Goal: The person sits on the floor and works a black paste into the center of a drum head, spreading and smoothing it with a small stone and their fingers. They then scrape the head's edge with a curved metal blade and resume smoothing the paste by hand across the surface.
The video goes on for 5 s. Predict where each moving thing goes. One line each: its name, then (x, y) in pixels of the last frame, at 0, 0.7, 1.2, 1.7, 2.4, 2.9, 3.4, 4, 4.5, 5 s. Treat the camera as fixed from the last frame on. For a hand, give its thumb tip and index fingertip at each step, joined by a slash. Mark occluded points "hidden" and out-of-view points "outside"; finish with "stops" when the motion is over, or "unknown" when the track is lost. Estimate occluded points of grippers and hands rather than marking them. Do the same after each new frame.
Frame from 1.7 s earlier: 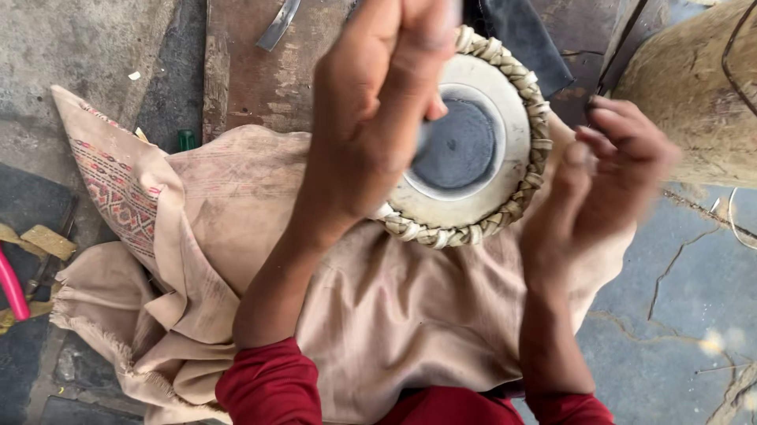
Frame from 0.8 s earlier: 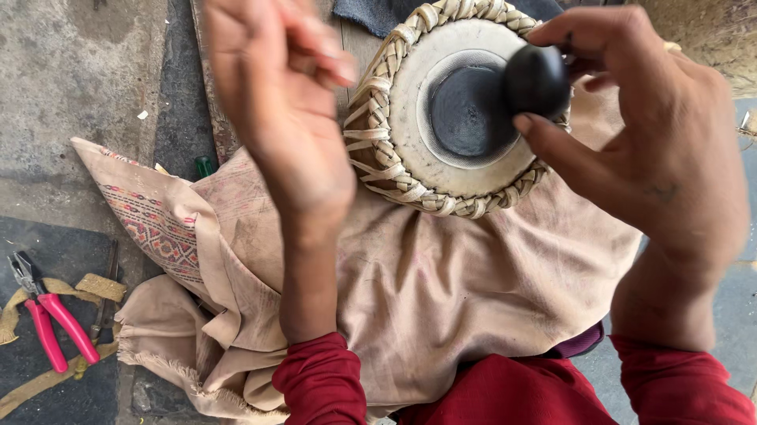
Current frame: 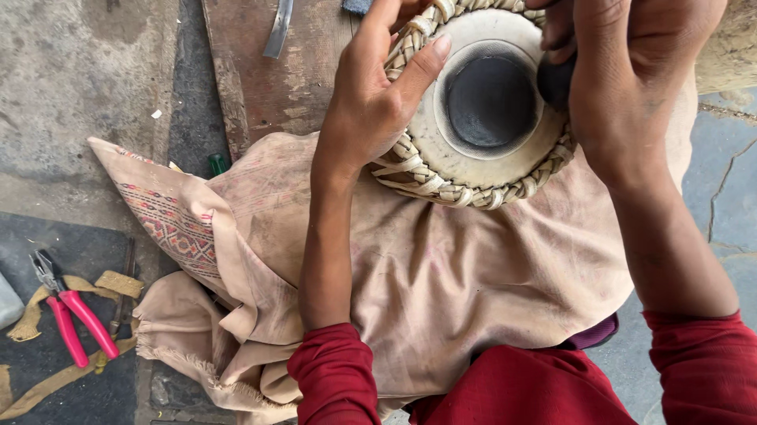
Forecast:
small tabla drum with braided rim: (487, 100) (482, 102) (481, 103) (487, 105) (482, 93) (489, 57) stops
left hand: (449, 38)/outside (420, 51)/(427, 2) (436, 39)/outside (428, 43)/(424, 12) (443, 55)/(438, 19) (553, 40)/outside outside (583, 136)/outside (632, 88)/outside (625, 136)/outside
right hand: outside/(568, 9) (538, 25)/(526, 60) (450, 122)/(451, 109) (480, 83)/(485, 71) (479, 175)/(482, 166) (564, 298)/(562, 298) (523, 254)/(527, 259) (515, 257)/(518, 259) (517, 257)/(521, 260) (531, 252)/(529, 250)

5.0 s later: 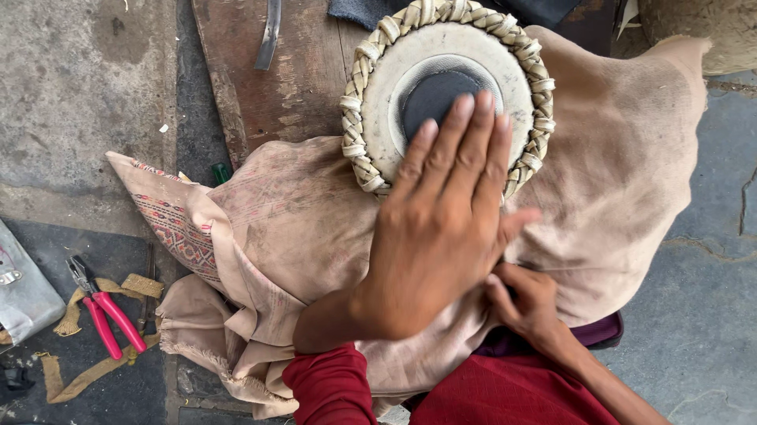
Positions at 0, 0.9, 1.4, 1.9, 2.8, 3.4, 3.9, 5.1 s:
small tabla drum with braided rim: (447, 109) (447, 110) (447, 109) (449, 99) (422, 107) (415, 110) (408, 106) (411, 106)
dark blue-grey cloth sheet: (361, 11) (361, 11) (361, 11) outside outside outside outside outside
left hand: (524, 207)/(488, 113) (329, 76)/(329, 26) (333, 67)/(331, 16) (337, 51)/outside (499, 116)/(498, 14) (499, 109)/(493, 4) (551, 120)/(485, 14) (555, 133)/outside
right hand: (489, 277)/(489, 275) (372, 161)/(390, 132) (369, 218)/(388, 184) unknown

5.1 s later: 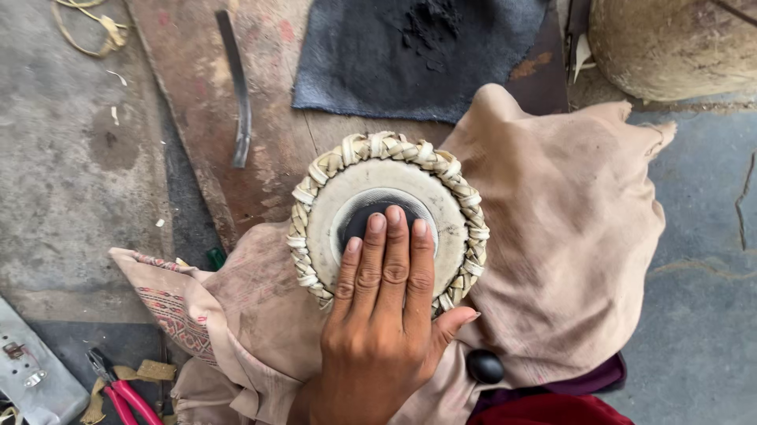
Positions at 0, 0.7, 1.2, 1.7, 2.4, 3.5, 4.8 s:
small tabla drum with braided rim: (388, 229) (382, 234) (380, 242) (371, 238) (370, 237) (364, 234) (360, 242)
left hand: (474, 307)/(419, 224) (464, 308)/(413, 228) (460, 328)/(412, 239) (446, 327)/(403, 239) (447, 328)/(401, 239) (443, 328)/(395, 237) (437, 328)/(390, 244)
right hand: (510, 237)/(515, 241) (500, 220)/(505, 225) (483, 100)/(510, 88) (422, 92)/(458, 83) (431, 111)/(466, 97) (424, 122)/(457, 100) (417, 123)/(451, 107)

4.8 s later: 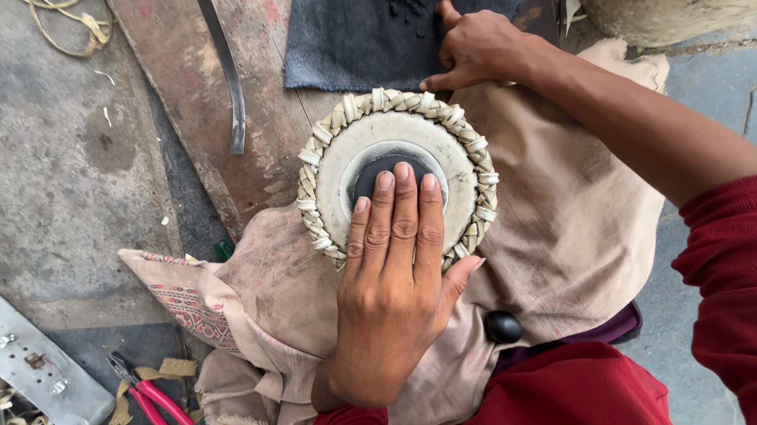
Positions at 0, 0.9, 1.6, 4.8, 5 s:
right hand: (424, 89)/(455, 70) (414, 74)/(443, 57) (414, 57)/(451, 50) unknown

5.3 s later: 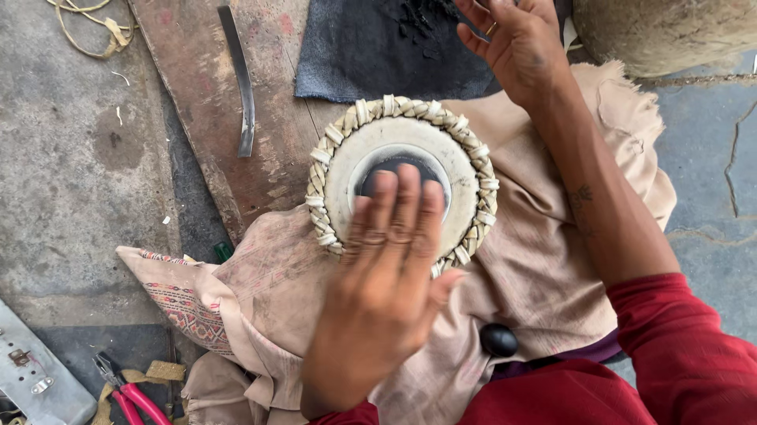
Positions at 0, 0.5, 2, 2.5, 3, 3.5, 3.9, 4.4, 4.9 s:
small tabla drum with braided rim: (402, 187) (404, 190) (406, 185) (406, 185) (406, 185) (406, 185) (393, 189) (388, 192) (383, 194)
dab of black paste: hidden hidden hidden (550, 59) (575, 68) (524, 123) (358, 212) (366, 205) (360, 206)
left hand: (452, 263)/(418, 183) (333, 166)/(343, 110) (370, 244)/(371, 187) (367, 201)/(374, 193) (427, 280)/(434, 230) (416, 234)/(394, 179) (306, 126)/(327, 87) (296, 135)/(318, 106) (290, 135)/(311, 107)
right hand: outside (548, 86)/(549, 55) (541, 113)/(616, 75) (552, 128)/(620, 94) (559, 127)/(585, 89) (538, 143)/(540, 108) (399, 242)/(388, 228) (419, 264)/(394, 251) (409, 247)/(391, 230)

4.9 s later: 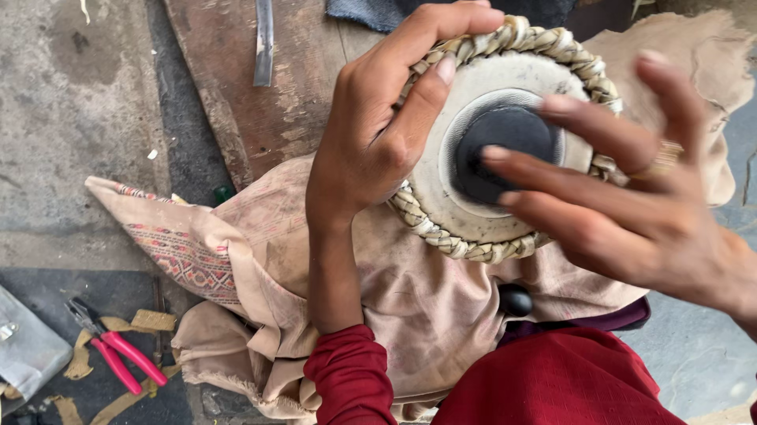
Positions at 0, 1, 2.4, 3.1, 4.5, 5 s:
dab of black paste: (477, 163) (501, 145) (506, 151) (507, 150) hidden hidden
left hand: (437, 67)/(477, 31) (427, 65)/(474, 25) (425, 69)/(474, 33) (420, 69)/(469, 30) (443, 78)/(461, 32) (434, 73)/(427, 35)
right hand: (529, 213)/(524, 194) (563, 197)/(559, 181) (581, 190)/(584, 183) (564, 201)/(520, 178) (550, 180)/(514, 159) (557, 170)/(525, 151)

